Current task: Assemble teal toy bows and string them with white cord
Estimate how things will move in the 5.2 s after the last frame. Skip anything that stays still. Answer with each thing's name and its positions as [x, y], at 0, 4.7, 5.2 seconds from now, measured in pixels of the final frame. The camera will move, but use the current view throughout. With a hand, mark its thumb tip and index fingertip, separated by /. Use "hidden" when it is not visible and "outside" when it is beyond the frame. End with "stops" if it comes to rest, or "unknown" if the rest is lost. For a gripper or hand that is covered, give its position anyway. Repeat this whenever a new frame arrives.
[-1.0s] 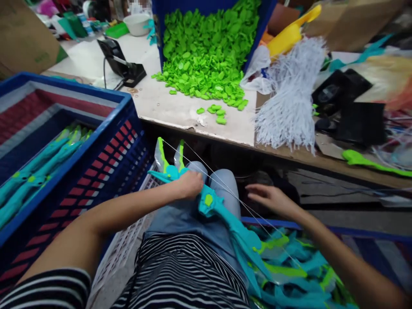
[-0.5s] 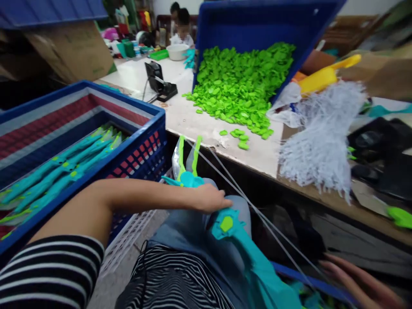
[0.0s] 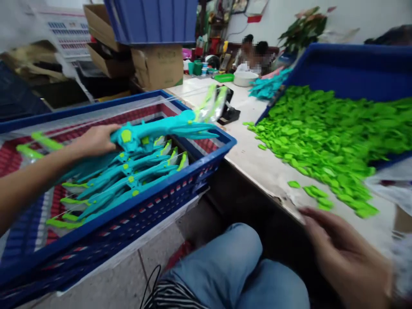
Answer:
left hand: [122, 147]/[123, 131] outside [194, 277]/[186, 260]
right hand: [298, 221]/[294, 206] outside outside

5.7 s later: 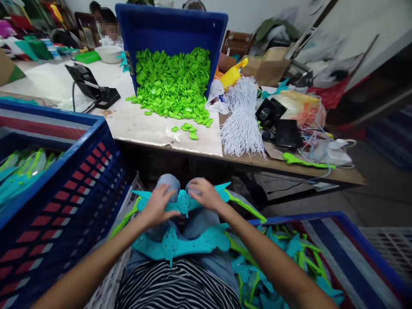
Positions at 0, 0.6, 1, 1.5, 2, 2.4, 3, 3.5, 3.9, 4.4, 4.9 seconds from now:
teal toy bow with green tips: [183, 203] [188, 192] [189, 195] [189, 195] [190, 194] [192, 195] [193, 198] [194, 199] [193, 198] stops
small green plastic cap: hidden [204, 145] [197, 167] [190, 193] [190, 195] [193, 193] hidden hidden hidden hidden hidden
small green plastic cap: hidden hidden [195, 140] [195, 140] [195, 140] [200, 142] [208, 145] [202, 146] [202, 148] [193, 195] [192, 197]
left hand: [176, 211]/[174, 190] [184, 203]/[190, 186] [189, 184]/[191, 185] [194, 184]/[191, 188] [192, 187]/[192, 184] [191, 208]/[198, 193] [196, 184]/[190, 190] [197, 191]/[191, 192] [198, 187]/[190, 191] [197, 185]/[186, 190] [195, 196]/[192, 192]
right hand: [190, 189]/[186, 185] [198, 144]/[199, 141] [197, 167]/[195, 162] [190, 195]/[188, 191] [189, 191]/[188, 180] [187, 140]/[185, 136] [207, 146]/[208, 142] [207, 146]/[202, 145] [199, 151]/[199, 150] [193, 198]/[190, 194] [191, 202]/[195, 184]

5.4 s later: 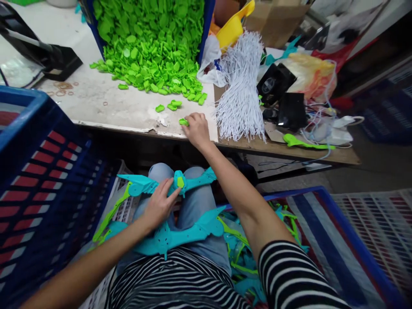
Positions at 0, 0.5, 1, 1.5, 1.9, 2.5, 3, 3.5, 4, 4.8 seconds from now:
teal toy bow with green tips: [164, 239] [163, 239] [166, 234] [187, 224] [185, 224] [186, 218] [182, 226] [182, 222] [182, 220] [179, 220]
small green plastic cap: [183, 122] [198, 126] [201, 128] [192, 232] [187, 229] [187, 232] hidden hidden hidden hidden
small green plastic cap: [160, 108] [160, 108] [160, 108] [160, 108] [160, 108] [160, 108] [159, 108] [183, 120] [203, 125] [180, 221]
left hand: [172, 199]/[180, 191] [166, 251]/[170, 222] [161, 244]/[171, 226] [192, 213]/[184, 216] [190, 214]/[184, 218] [191, 223]/[186, 216] [180, 242]/[194, 230] [181, 227]/[181, 202] [183, 222]/[181, 202] [185, 212]/[180, 217]
right hand: [184, 124]/[183, 122] [202, 121]/[204, 123] [198, 130]/[194, 128] [192, 231]/[187, 223] [186, 230]/[181, 225] [185, 230]/[185, 209] [166, 117]/[161, 113] [183, 117]/[183, 124] [203, 123]/[206, 122] [180, 231]/[177, 223]

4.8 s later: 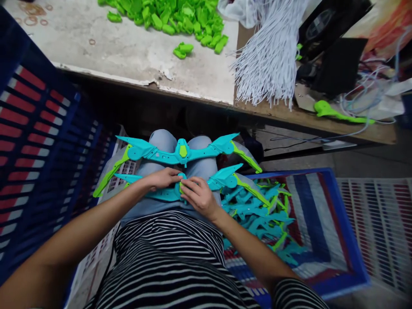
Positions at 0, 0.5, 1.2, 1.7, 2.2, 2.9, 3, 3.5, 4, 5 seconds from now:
teal toy bow with green tips: [182, 153] [182, 153] [182, 153] [182, 153] [182, 153] [182, 153] [182, 153] [182, 153] [175, 151] [170, 150]
teal toy bow with green tips: [181, 185] [181, 184] [183, 188] [180, 193] [181, 188] [179, 186] [178, 184] [172, 187] stops
small green plastic cap: [183, 151] [183, 151] [183, 151] [183, 151] [183, 151] [183, 151] [183, 151] [183, 151] [176, 151] [171, 149]
small green plastic cap: [182, 186] [187, 184] [191, 178] [188, 186] [181, 188] [179, 188] [179, 186] [172, 187] stops
left hand: [187, 179]/[181, 183] [187, 188]/[187, 179] [189, 177]/[188, 177] [191, 178]/[184, 181] [185, 176]/[185, 176] [185, 183]/[183, 176] [184, 182]/[182, 176] [174, 176]/[170, 170] [179, 158]/[179, 144] [179, 156]/[175, 145]
right hand: [181, 195]/[178, 189] [180, 188]/[181, 175] [188, 181]/[182, 168] [187, 189]/[182, 175] [181, 194]/[177, 186] [176, 191]/[180, 172] [174, 191]/[178, 172] [285, 113]/[278, 112] [297, 107]/[297, 102] [294, 113]/[294, 113]

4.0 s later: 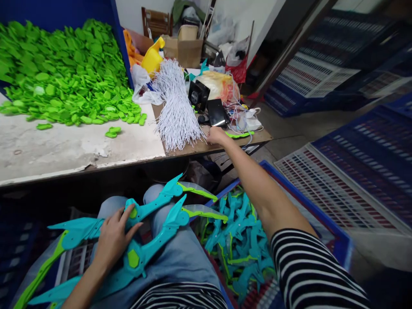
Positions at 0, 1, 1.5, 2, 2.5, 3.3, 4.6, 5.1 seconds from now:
teal toy bow with green tips: [134, 258] [134, 258] [134, 258] [134, 258] [134, 258] [135, 260] hidden [138, 282]
small green plastic cap: [133, 258] [133, 258] [133, 258] [133, 258] [133, 258] [135, 257] hidden [136, 281]
white cord: hidden [203, 134] [206, 147] [209, 160] [213, 173] [209, 172] hidden [199, 272]
white cord: hidden [205, 134] [210, 147] [214, 161] [219, 175] [215, 174] [208, 175] [217, 165]
left hand: [138, 219]/[134, 204] [133, 219]/[129, 208] [140, 225]/[135, 213] [163, 237]/[159, 226] [215, 235]/[216, 232] [222, 225]/[225, 229] unknown

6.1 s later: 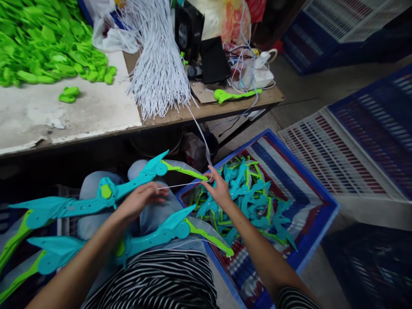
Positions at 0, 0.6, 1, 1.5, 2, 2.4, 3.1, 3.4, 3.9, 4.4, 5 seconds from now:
teal toy bow with green tips: [107, 194] [107, 194] [125, 186] [115, 189] [119, 190] [113, 201] [110, 207] [103, 203] [110, 202] [115, 198] [108, 203]
white cord: [187, 184] [96, 230] [55, 263] [57, 251] [47, 255] [65, 291] [83, 270] [70, 283] [66, 291] [80, 282] [72, 298]
left hand: [163, 186]/[159, 193] outside/[27, 246] outside/[13, 265] outside outside outside [1, 243]/[3, 241] outside/[10, 233] outside outside outside
right hand: [202, 180]/[206, 166] [170, 177]/[169, 167] [96, 206]/[84, 197] [102, 198]/[97, 189] [104, 199]/[101, 190] [50, 201]/[51, 187] outside/[4, 219] outside outside outside outside

